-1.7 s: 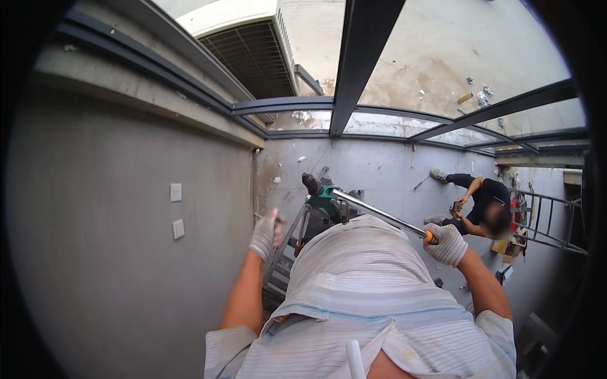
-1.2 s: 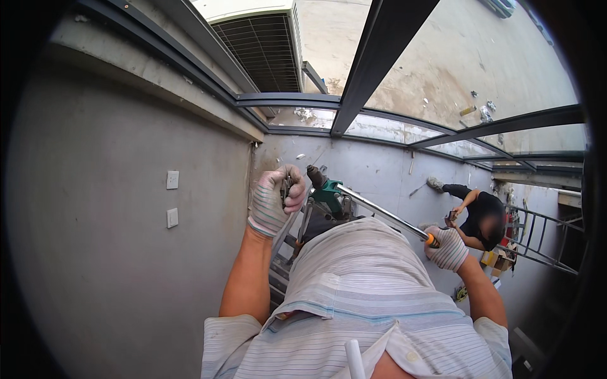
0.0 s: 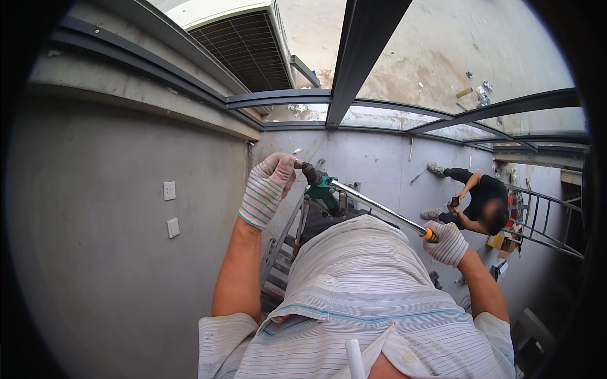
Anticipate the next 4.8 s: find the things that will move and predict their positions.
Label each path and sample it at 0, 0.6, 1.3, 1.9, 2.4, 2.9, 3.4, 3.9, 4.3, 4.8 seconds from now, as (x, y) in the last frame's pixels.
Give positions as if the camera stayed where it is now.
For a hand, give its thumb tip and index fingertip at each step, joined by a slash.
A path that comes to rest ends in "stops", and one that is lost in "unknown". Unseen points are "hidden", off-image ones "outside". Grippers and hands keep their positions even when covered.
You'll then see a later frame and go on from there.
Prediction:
green long-handled rivet gun: (322, 190) (323, 192) (326, 191) (324, 195) (333, 193) (333, 192) (336, 165) (357, 88) outside outside
silver blind rivet: (297, 163) (295, 167) hidden hidden hidden hidden (319, 134) (348, 43) outside hidden
left hand: (289, 157)/(299, 167) (299, 160)/(295, 170) (312, 160)/(300, 163) (306, 149)/(320, 164) (311, 156)/(325, 169) (313, 154)/(325, 167) (284, 154)/(305, 166) (264, 176)/(274, 181) (216, 127)/(239, 140) (186, 100)/(217, 115)
right hand: (427, 241)/(426, 233) (425, 246)/(424, 238) (429, 246)/(426, 238) (437, 243)/(436, 233) (451, 224)/(462, 215) (452, 221)/(463, 213) (446, 216)/(457, 214) (453, 183)/(463, 186) (463, 136)/(469, 145) (472, 108)/(476, 118)

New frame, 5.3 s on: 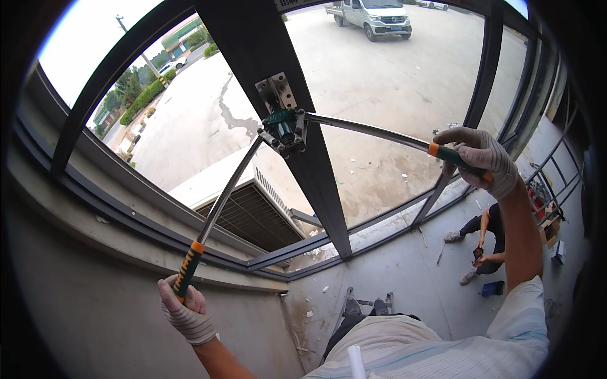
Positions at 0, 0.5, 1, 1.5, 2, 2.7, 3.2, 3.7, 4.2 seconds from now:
green long-handled rivet gun: (281, 123) (286, 125) (283, 128) (282, 129) (281, 127) (224, 191) (283, 272) (322, 281) (340, 298)
left hand: (159, 283)/(184, 283) (209, 301)/(238, 307) (284, 313)/(305, 311) (152, 262)/(168, 267) (182, 283)/(202, 293) (186, 327)/(204, 334) (216, 315)/(230, 318) (246, 325)/(259, 330) (320, 361)/(327, 370)
right hand: (462, 154)/(440, 144) (452, 181)/(421, 183) (345, 269)/(334, 252) (448, 164)/(432, 150) (409, 222)/(397, 220) (355, 305)/(351, 294) (383, 278)/(378, 272) (411, 276)/(406, 270) (427, 306)/(423, 304)

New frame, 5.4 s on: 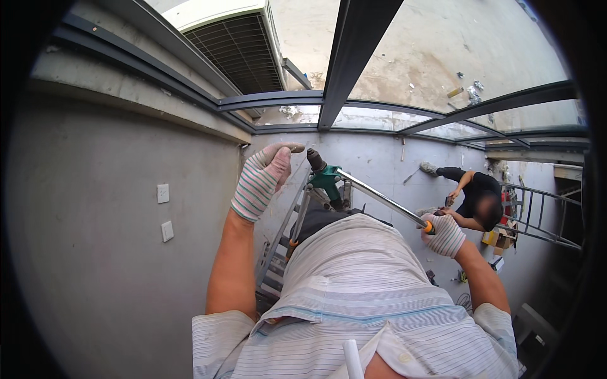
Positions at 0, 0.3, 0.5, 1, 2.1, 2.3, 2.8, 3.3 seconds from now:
green long-handled rivet gun: (325, 179) (324, 181) (324, 181) (324, 182) (337, 184) (343, 184) (336, 181) (334, 168)
silver blind rivet: hidden (301, 143) (305, 150) (308, 150) hidden hidden hidden (312, 133)
left hand: (289, 150)/(301, 150) (292, 141)/(297, 147) (299, 142)/(300, 151) (308, 144)/(300, 148) (324, 138)/(338, 152) (328, 142)/(339, 152) (317, 141)/(328, 154) (309, 141)/(317, 170)
right hand: (425, 232)/(422, 227) (424, 233)/(421, 227) (423, 234)/(421, 227) (426, 233)/(423, 226) (451, 225)/(450, 216) (456, 222)/(457, 212) (461, 208)/(471, 202) (452, 207)/(461, 206)

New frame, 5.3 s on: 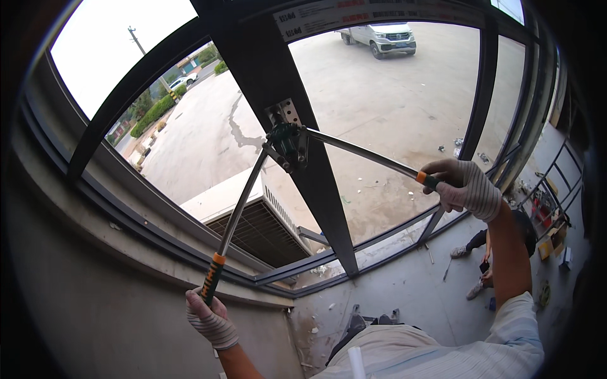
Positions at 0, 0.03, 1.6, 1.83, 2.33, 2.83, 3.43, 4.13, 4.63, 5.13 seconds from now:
green long-handled rivet gun: (284, 137) (284, 136) (302, 129) (279, 133) (284, 130) (286, 133) (282, 134) (294, 263) (304, 279) (305, 289)
left hand: (187, 292)/(209, 295) (185, 292)/(208, 295) (170, 306)/(175, 281) (125, 268)/(141, 258) (121, 255)/(138, 250) (135, 279)/(153, 269) (187, 314)/(189, 297) (211, 336)/(226, 345) (256, 327)/(269, 330) (322, 371)/(334, 375)
right hand: (435, 188)/(426, 173) (439, 183)/(429, 169) (402, 213)/(380, 200) (433, 173)/(406, 156) (431, 148)/(416, 133) (416, 187)/(400, 188) (344, 238)/(344, 244) (385, 286)/(380, 281) (389, 283)/(384, 276) (377, 309)/(375, 306)

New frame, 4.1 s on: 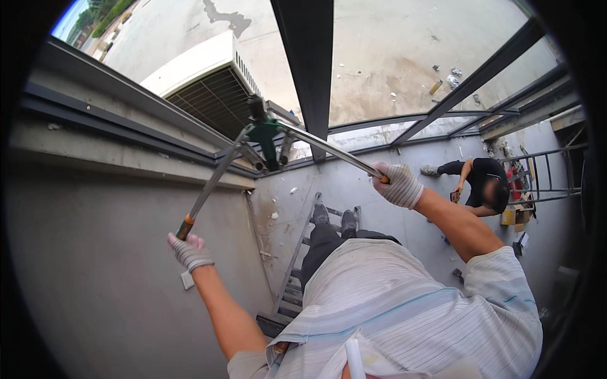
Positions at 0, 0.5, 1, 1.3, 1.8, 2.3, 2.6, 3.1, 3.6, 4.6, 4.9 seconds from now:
green long-handled rivet gun: (266, 133) (274, 156) (273, 169) (288, 165) (256, 180) (245, 195) (242, 198) (271, 190) (288, 183) (337, 198) (365, 195)
left hand: (164, 235)/(181, 245) (215, 217)/(229, 220) (286, 269)/(298, 276) (300, 286)/(306, 297) (319, 276)/(324, 284) (316, 270)/(320, 281) (309, 270)/(307, 281) (304, 270)/(299, 283) (302, 272)/(295, 284) (316, 247)/(314, 252) (321, 249)/(323, 262)
right hand: (376, 180)/(371, 172) (380, 178)/(376, 168) (357, 206)/(355, 201) (364, 194)/(362, 188) (320, 183)/(316, 178) (302, 185)/(298, 182) (299, 185)/(295, 183) (334, 181)/(329, 177) (344, 175)/(341, 173) (392, 196)/(388, 191) (411, 202)/(408, 196)

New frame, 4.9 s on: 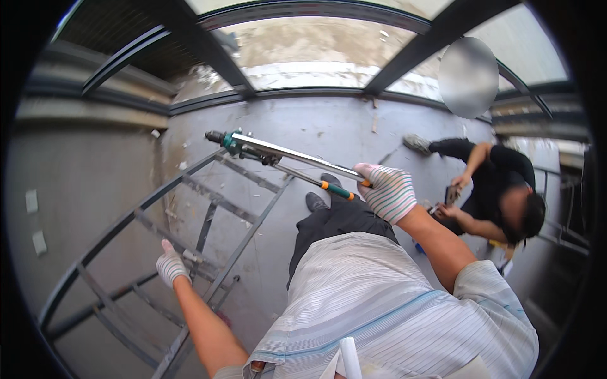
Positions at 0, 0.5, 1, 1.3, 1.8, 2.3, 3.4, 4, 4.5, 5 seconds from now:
green long-handled rivet gun: (235, 144) (321, 161) (361, 181) (384, 204) (423, 236) (436, 228) (483, 192) (479, 199) (481, 170) (481, 125)
gray metal stepladder: (166, 261) (183, 240) (193, 246) (221, 251) (307, 256) (353, 275) (407, 296) stops
left hand: (163, 239)/(173, 259) (181, 235)/(175, 242) (197, 238)/(189, 246) (233, 245)/(224, 252) (318, 238)/(287, 243) (357, 225)/(330, 227) (378, 223)/(353, 226) (374, 201)/(350, 204) (373, 212)/(348, 215) unknown
right hand: (361, 185)/(357, 169) (396, 233)/(398, 223) (411, 263)/(414, 254) (430, 272)/(432, 263) (449, 292)/(451, 286) (453, 291)/(456, 284) (482, 274)/(483, 270) (481, 276)/(481, 271) (486, 254)/(486, 248) (489, 220)/(488, 216)

